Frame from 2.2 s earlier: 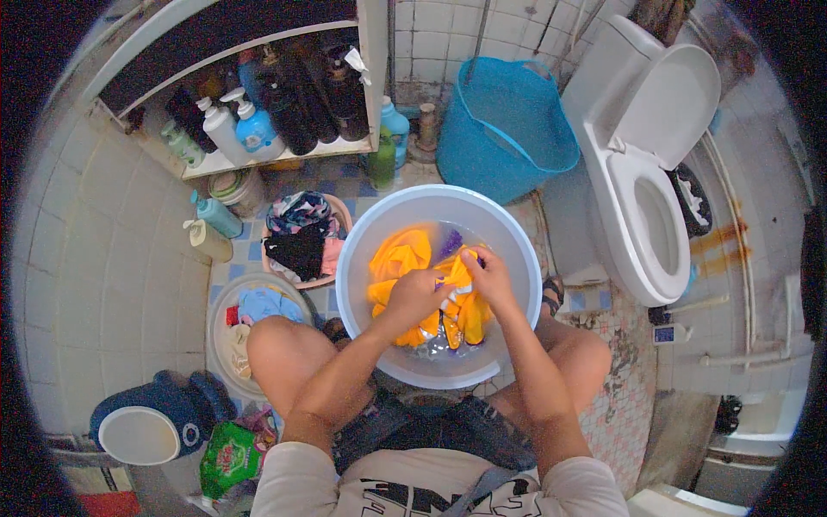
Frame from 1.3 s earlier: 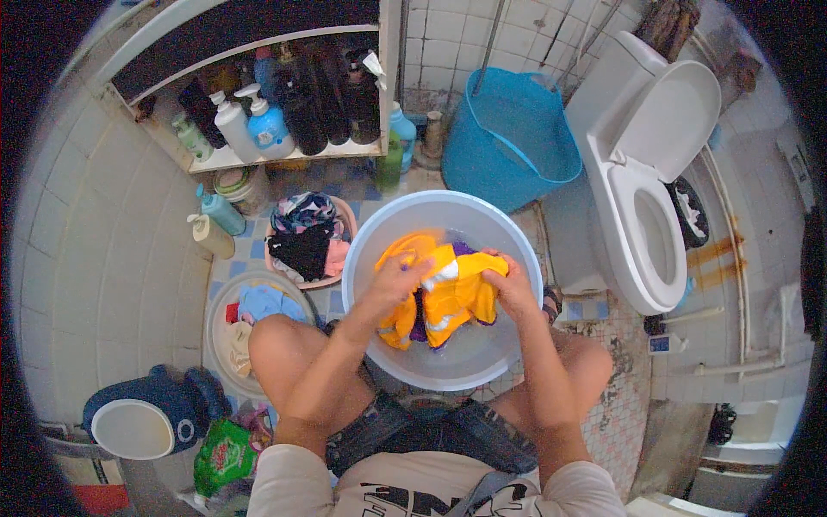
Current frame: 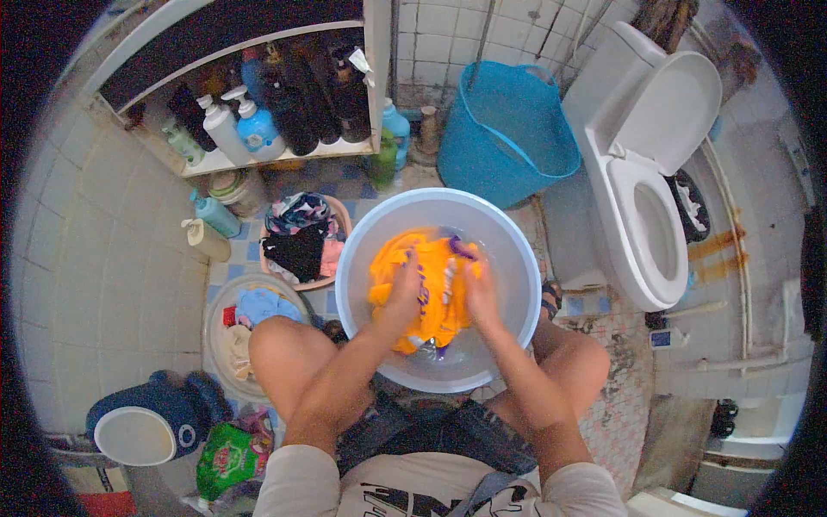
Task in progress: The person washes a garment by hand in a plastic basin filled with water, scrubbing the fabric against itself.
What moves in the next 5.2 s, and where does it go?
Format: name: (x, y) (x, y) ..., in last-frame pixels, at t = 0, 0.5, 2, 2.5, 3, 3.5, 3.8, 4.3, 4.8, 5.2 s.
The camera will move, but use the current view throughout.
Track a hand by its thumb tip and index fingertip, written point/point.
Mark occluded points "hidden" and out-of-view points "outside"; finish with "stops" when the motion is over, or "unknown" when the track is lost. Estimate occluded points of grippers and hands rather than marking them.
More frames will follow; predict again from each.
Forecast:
left hand: (415, 252)/(432, 264) (443, 255)/(427, 244) (414, 248)/(422, 247) (417, 258)/(427, 259) (441, 284)/(435, 264) (436, 300)/(431, 277) (444, 290)/(433, 256) (440, 306)/(436, 283) (435, 291)/(436, 265) (436, 290)/(432, 265)
right hand: (464, 269)/(461, 251) (485, 251)/(491, 243) (433, 283)/(435, 253) (441, 282)/(441, 257) (457, 295)/(460, 268) (470, 291)/(469, 276) (467, 275)/(466, 263) (463, 302)/(460, 280) (468, 299)/(468, 289) (491, 282)/(487, 263)

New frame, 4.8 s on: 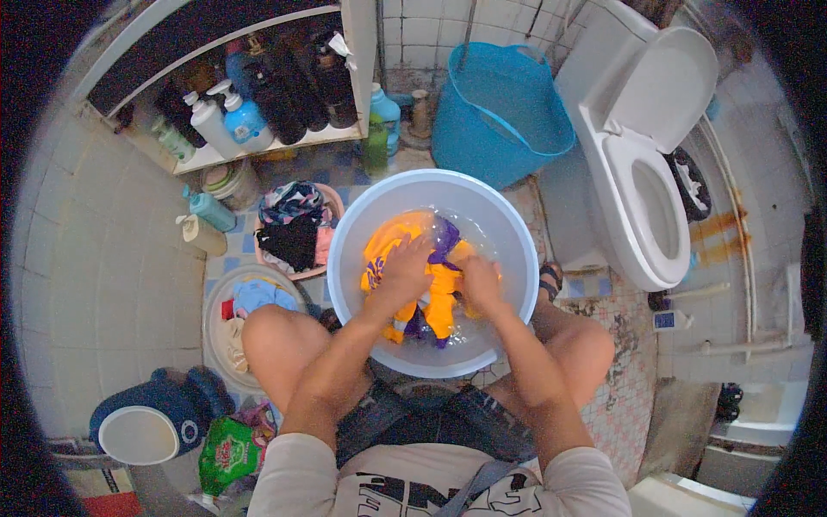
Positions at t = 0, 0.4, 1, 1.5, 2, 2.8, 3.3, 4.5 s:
left hand: (429, 275)/(428, 248) (429, 274)/(424, 249) (426, 238)/(430, 230) (450, 250)/(455, 246) (447, 252)/(458, 253) (440, 254)/(451, 255) (466, 286)/(450, 242) (421, 241)/(424, 242)
right hand: (463, 282)/(463, 272) (485, 264)/(479, 244) (462, 250)/(461, 241) (457, 244)/(463, 226) (466, 238)/(466, 222) (457, 246)/(456, 233) (493, 222)/(488, 214) (464, 241)/(456, 240)

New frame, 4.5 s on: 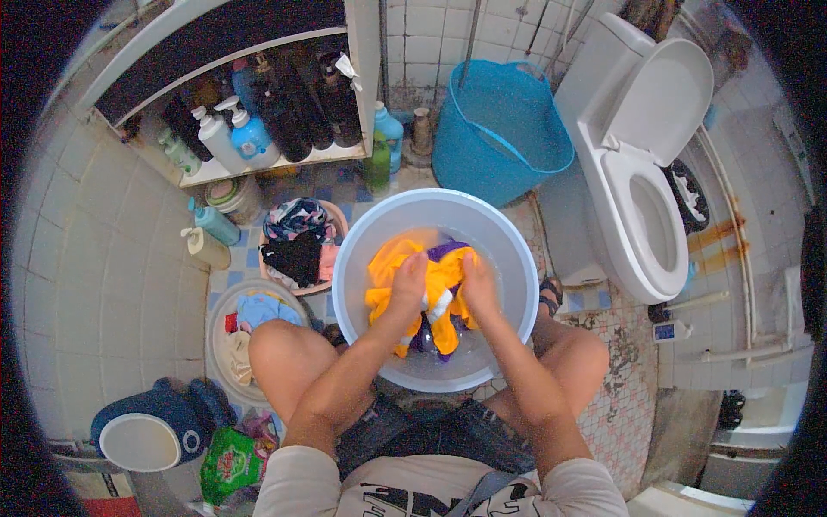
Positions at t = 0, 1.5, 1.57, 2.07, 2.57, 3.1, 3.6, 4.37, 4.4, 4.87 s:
left hand: (427, 258)/(430, 259) (447, 276)/(445, 266) (427, 259)/(436, 257) (418, 263)/(429, 259) (424, 261)/(447, 258) (427, 267)/(447, 266) (431, 273)/(452, 271) (426, 263)/(421, 260) (433, 267)/(426, 261) (439, 297)/(435, 281)
right hand: (469, 259)/(460, 258) (468, 261)/(465, 246) (449, 272)/(447, 252) (435, 284)/(432, 262) (421, 296)/(413, 273) (438, 280)/(433, 269) (443, 281)/(440, 270) (432, 287)/(433, 275) (442, 281)/(442, 270) (458, 294)/(460, 274)

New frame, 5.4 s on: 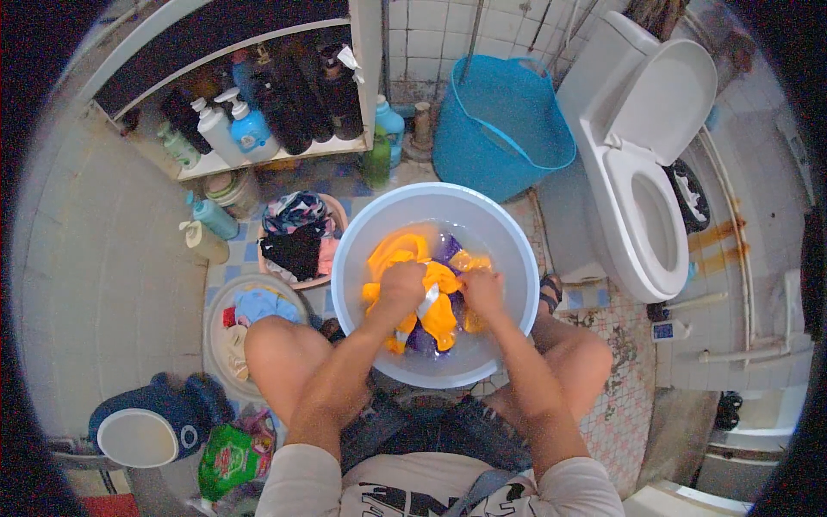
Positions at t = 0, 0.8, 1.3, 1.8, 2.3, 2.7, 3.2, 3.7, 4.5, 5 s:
left hand: (417, 283)/(418, 277) (430, 292)/(430, 280) (437, 294)/(427, 259) (424, 297)/(424, 279) (428, 284)/(427, 263) (422, 256)/(425, 250) (432, 266)/(444, 263) (437, 269)/(453, 269) (427, 265)/(442, 264) (428, 268)/(443, 263)
right hand: (465, 289)/(463, 278) (455, 291)/(450, 275) (460, 296)/(457, 276) (468, 286)/(469, 266) (475, 256)/(468, 244) (434, 277)/(443, 249) (437, 274)/(438, 252) (461, 257)/(459, 243) (441, 276)/(434, 259) (452, 266)/(446, 250)

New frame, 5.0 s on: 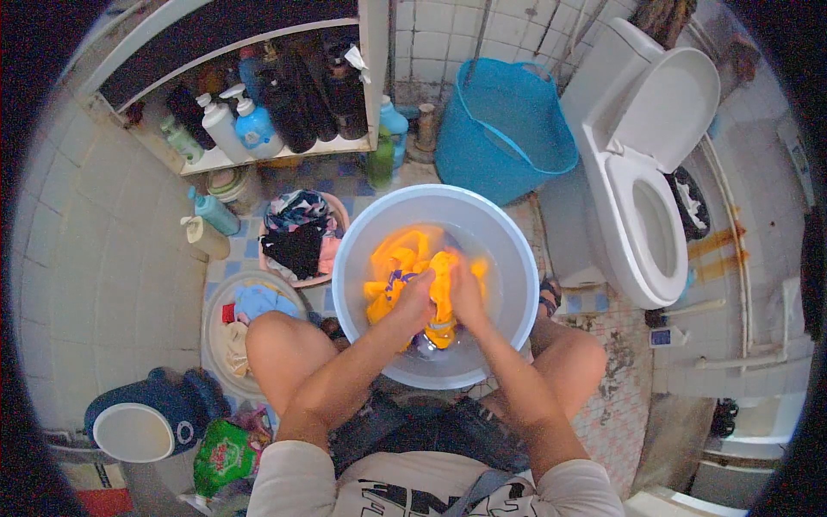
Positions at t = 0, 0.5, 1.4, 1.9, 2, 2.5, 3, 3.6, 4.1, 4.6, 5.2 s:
yellow and purple jersey: (423, 280) (425, 282) (426, 283) (427, 282) (421, 283) (423, 287) (419, 289) (435, 286) (431, 289) (452, 285) (452, 287)
left hand: (430, 269)/(444, 265) (434, 271)/(451, 270) (435, 272)/(450, 269) (433, 271)/(447, 271) (426, 268)/(440, 265) (403, 245)/(399, 242) (405, 297)/(410, 284) (379, 277)/(384, 269) (411, 289)/(410, 273) (434, 271)/(432, 260) (447, 269)/(455, 260)
right hand: (454, 268)/(448, 251) (465, 260)/(458, 249) (459, 265)/(456, 249) (465, 263)/(456, 254) (459, 268)/(451, 256) (461, 258)/(459, 249) (450, 281)/(451, 278) (499, 252)/(499, 247) (454, 291)/(458, 274) (502, 244)/(494, 239) (462, 264)/(464, 241)

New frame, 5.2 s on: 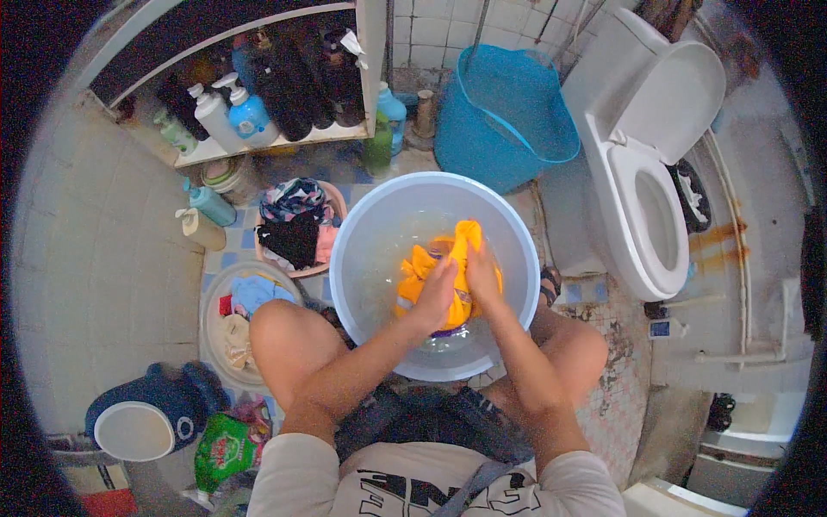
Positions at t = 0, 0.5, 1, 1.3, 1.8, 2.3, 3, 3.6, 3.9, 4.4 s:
yellow and purple jersey: (447, 277) (440, 288) (442, 285) (437, 289) (435, 289) (435, 288) (432, 284) (404, 283) (427, 272) (423, 282)
left hand: (441, 258)/(450, 249) (434, 255)/(446, 248) (429, 252)/(443, 244) (436, 261)/(451, 252) (431, 259)/(448, 252) (430, 263)/(445, 259) (427, 250)/(423, 239) (395, 244)/(386, 241) (394, 245)/(384, 245) (425, 250)/(429, 248)
right hand: (456, 253)/(458, 229) (439, 266)/(444, 240) (434, 271)/(438, 244) (442, 260)/(444, 237) (457, 251)/(454, 235) (460, 250)/(456, 237) (461, 240)/(455, 239) (445, 282)/(443, 257) (504, 244)/(486, 232) (441, 260)/(436, 250)

